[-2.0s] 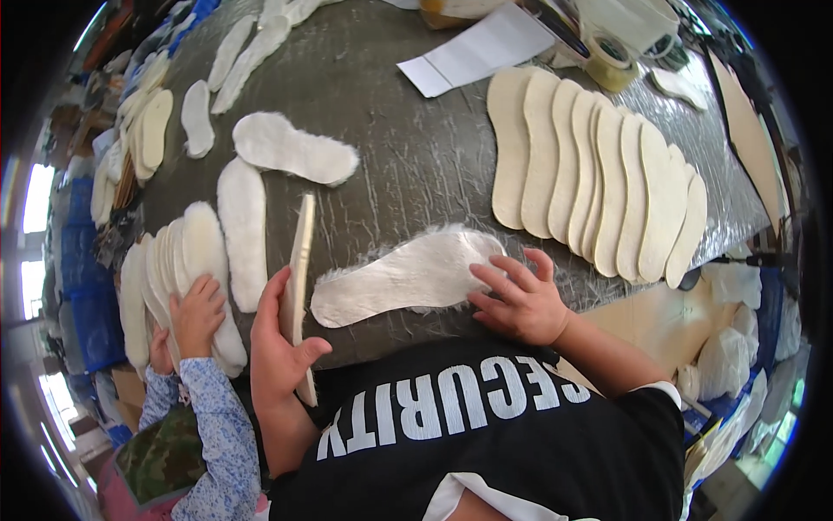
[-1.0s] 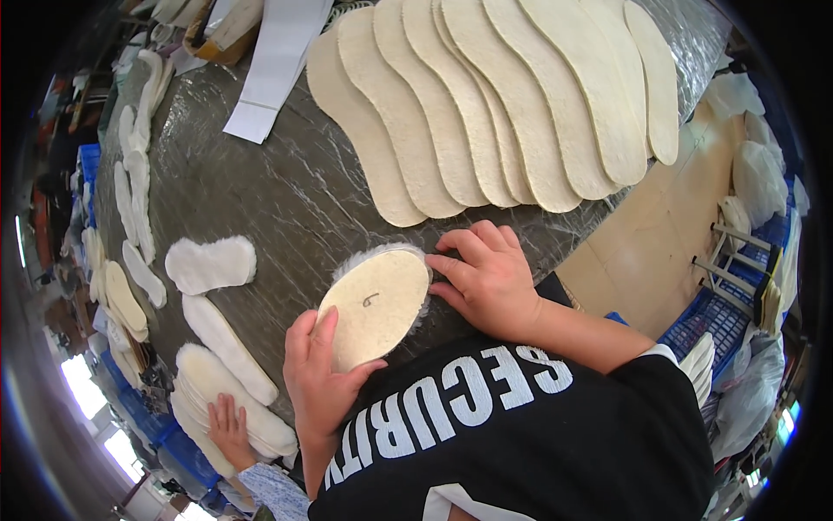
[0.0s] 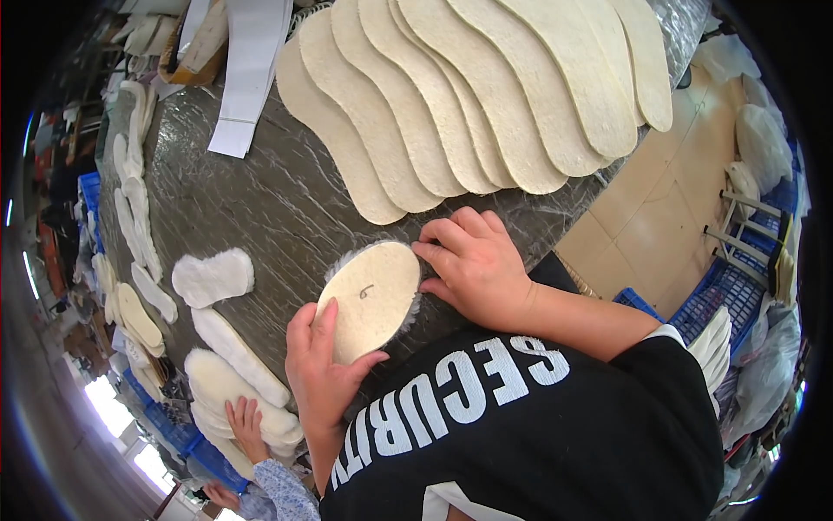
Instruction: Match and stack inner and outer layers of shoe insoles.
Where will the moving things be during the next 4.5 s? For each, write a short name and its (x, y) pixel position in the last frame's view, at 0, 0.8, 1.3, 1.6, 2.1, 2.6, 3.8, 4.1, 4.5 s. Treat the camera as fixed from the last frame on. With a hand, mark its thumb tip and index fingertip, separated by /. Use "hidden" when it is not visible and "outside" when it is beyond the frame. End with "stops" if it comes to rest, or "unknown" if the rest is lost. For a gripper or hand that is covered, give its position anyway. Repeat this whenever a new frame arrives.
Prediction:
cream felt insole: (363, 306) (366, 308) (366, 324) (372, 322) (368, 311) (344, 328) (320, 317) stops
white fur insole: (414, 306) (414, 306) (344, 288) (354, 286) (354, 263) (315, 319) (291, 315) stops
left hand: (383, 357)/(329, 307) (385, 363)/(338, 305) (335, 344)/(324, 339) (338, 328)/(332, 325) (338, 307)/(330, 309) (320, 359)/(302, 352) (298, 337)/(304, 333) (296, 338)/(303, 336) (300, 341)/(305, 340)
right hand: (432, 291)/(418, 255) (438, 305)/(407, 243) (454, 306)/(421, 253) (458, 307)/(430, 251) (431, 325)/(398, 270) (403, 333)/(330, 294) (343, 336)/(278, 316) stops

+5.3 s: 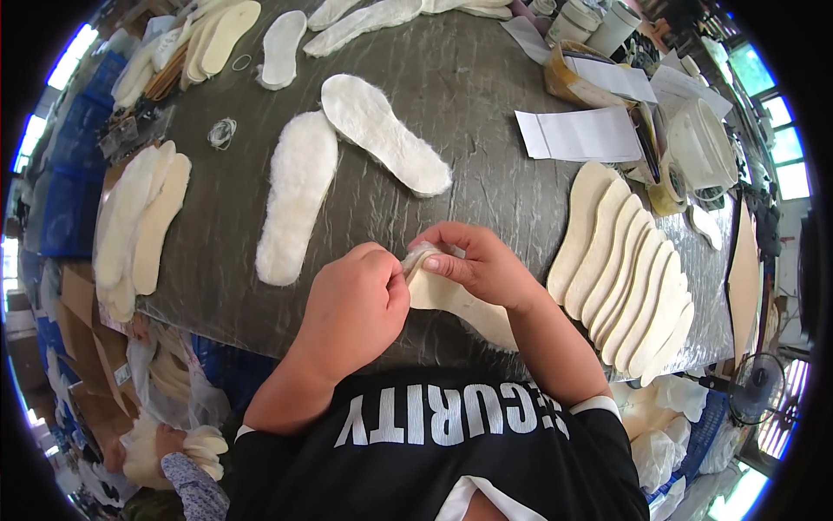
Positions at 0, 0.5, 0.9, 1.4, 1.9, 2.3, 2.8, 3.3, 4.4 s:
cream felt insole: (456, 300) (455, 301) (471, 291) (471, 259) (466, 296) (413, 293) (417, 325) (412, 328) (426, 341)
white fur insole: (419, 253) (413, 258) (432, 241) (460, 305) (448, 302) (397, 319) (405, 353) (399, 357) (418, 365)
left hand: (389, 281)/(390, 279) (389, 277)/(388, 276) (415, 260)/(405, 236) (427, 207)/(422, 193) (413, 246)/(427, 216) (369, 283)/(368, 268) (404, 339)/(410, 323) (407, 336)/(407, 328) (412, 345)/(411, 342)
right hand: (421, 265)/(412, 249) (417, 260)/(416, 258) (442, 236)/(443, 237) (459, 198)/(445, 207) (425, 225)/(396, 245) (462, 354)/(450, 307) (438, 360)/(442, 323) (439, 354)/(442, 337) (458, 363)/(461, 316)

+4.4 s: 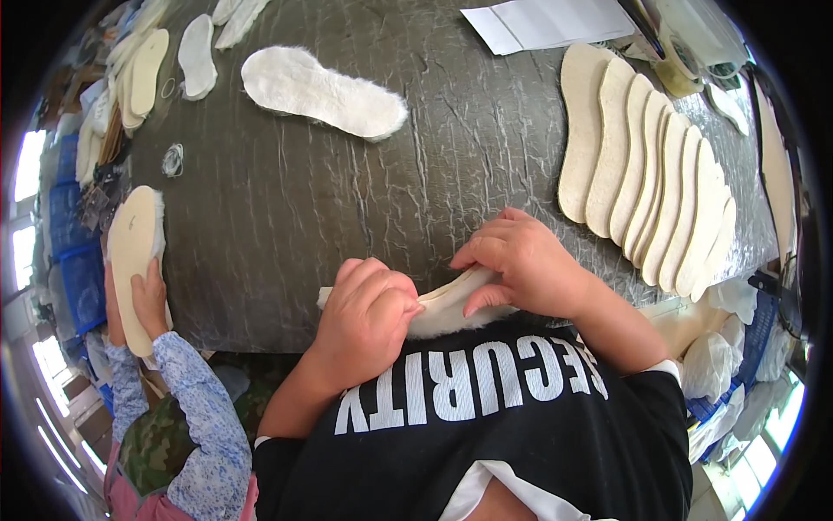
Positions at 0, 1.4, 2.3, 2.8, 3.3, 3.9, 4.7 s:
cream felt insole: (436, 294) (428, 247) (185, 229) (185, 229) hidden hidden hidden
white fur insole: (442, 315) (417, 212) (222, 191) hidden hidden hidden hidden
cream felt insole: (720, 247) (720, 247) (720, 247) (720, 247) (702, 249) (771, 238) (225, 278)
white fur insole: (323, 94) (323, 94) (323, 94) (361, 124) (329, 186) (320, 202) (345, 185)
left hand: (413, 308)/(406, 309) (386, 234)/(394, 212) (179, 278)/(160, 271) (396, 194)/(401, 188) (326, 280)/(307, 275) (332, 294)/(326, 293) (205, 330)/(289, 235)
right hand: (468, 319)/(461, 263) (483, 234)/(490, 213) (548, 211)/(552, 190) (621, 225)/(628, 219) (685, 266)/(686, 279) (757, 278)/(758, 274) (364, 95)/(370, 81)

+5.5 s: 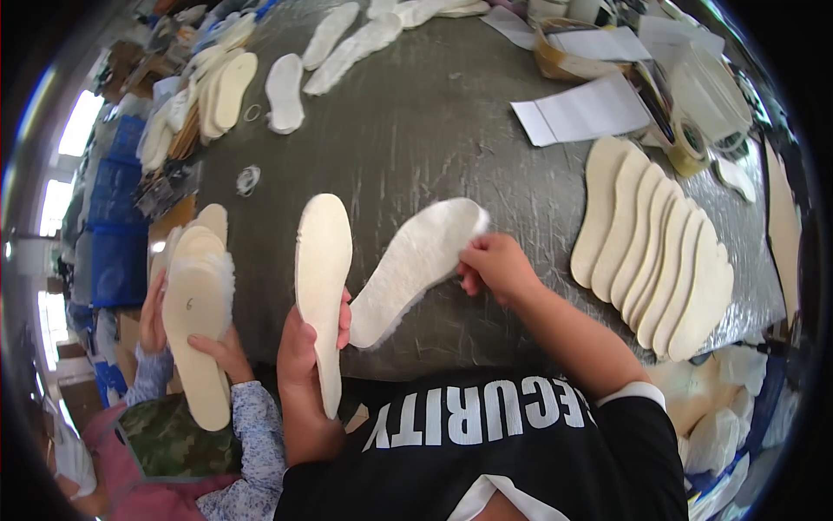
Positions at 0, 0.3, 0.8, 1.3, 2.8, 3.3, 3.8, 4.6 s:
cream felt insole: (323, 287) (431, 289) (469, 270) (470, 271) (477, 277) (438, 292) (427, 286) (410, 285)
white fur insole: (414, 267) (503, 275) (503, 275) (503, 275) hidden (442, 283) (437, 277) (393, 274)
left hand: (297, 330)/(343, 290) (394, 352)/(392, 286) (409, 321)/(418, 248) (411, 318)/(426, 246) (439, 334)/(450, 253) (395, 312)/(389, 304) (397, 300)/(389, 298) (377, 303)/(383, 303)
right hand: (458, 255)/(458, 265) (518, 315)/(517, 308) (516, 297)/(508, 265) (518, 296)/(502, 266) (481, 322)/(472, 244) (504, 339)/(489, 263) (481, 345)/(457, 268) (428, 321)/(381, 275)

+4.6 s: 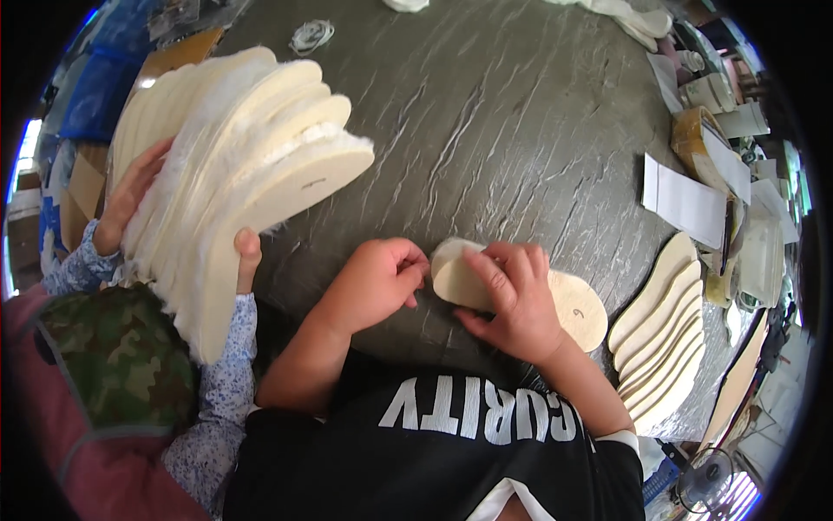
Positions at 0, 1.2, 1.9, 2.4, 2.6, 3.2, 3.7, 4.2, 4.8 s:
cream felt insole: (501, 289) (517, 284) (525, 278) (518, 287) (524, 285) (509, 270) (522, 315) (500, 303) hidden
white fur insole: (453, 244) (479, 243) (493, 235) (493, 235) (490, 241) (508, 304) (575, 355) (579, 326) (521, 296)
left hand: (424, 270)/(427, 270) (461, 257)/(462, 263) (457, 255)/(454, 255) (454, 250)/(452, 250) (465, 243)/(457, 236) (460, 226)/(458, 220) (468, 290)/(483, 274) (459, 302)/(470, 280) (455, 269)/(449, 254)
right hand: (470, 314)/(464, 253) (493, 305)/(504, 240) (488, 288)/(506, 222) (482, 246)/(478, 239) (494, 241)/(491, 238) (495, 320)/(512, 218) (541, 378)/(475, 297) (514, 325)/(527, 319) (483, 333)/(510, 255)

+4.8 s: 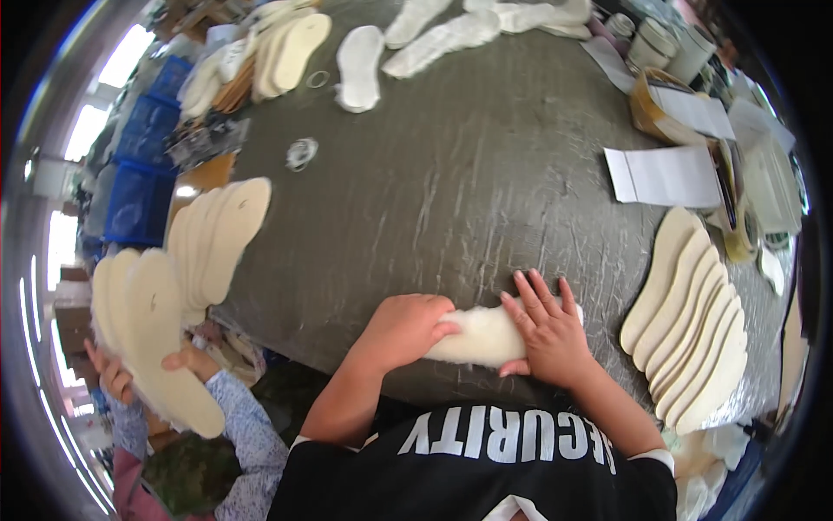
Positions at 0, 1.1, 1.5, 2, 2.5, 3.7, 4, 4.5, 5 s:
white fur insole: (484, 335) (233, 224) (233, 224) (233, 224) hidden hidden hidden hidden hidden
white fur insole: (359, 68) (360, 59) (388, 121) (446, 271) (478, 310) (513, 319) stops
cream felt insole: hidden hidden hidden hidden (720, 409) (776, 411) (669, 359) (496, 336) (491, 339)
left hand: (455, 323)/(448, 311) (362, 126)/(357, 113) (402, 184)/(402, 182) (365, 352)/(371, 355) (380, 333)/(389, 322) (698, 368)/(696, 345) (671, 338)/(670, 314) (450, 380)/(459, 338) (452, 375)/(468, 339)
right hand: (497, 376)/(507, 297) (553, 339)/(562, 318) (548, 345)/(558, 325) (538, 248)/(545, 228) (571, 302)/(567, 292) (731, 424)/(730, 425) (558, 448)/(580, 424) (569, 355)/(561, 322) (571, 363)/(555, 332)

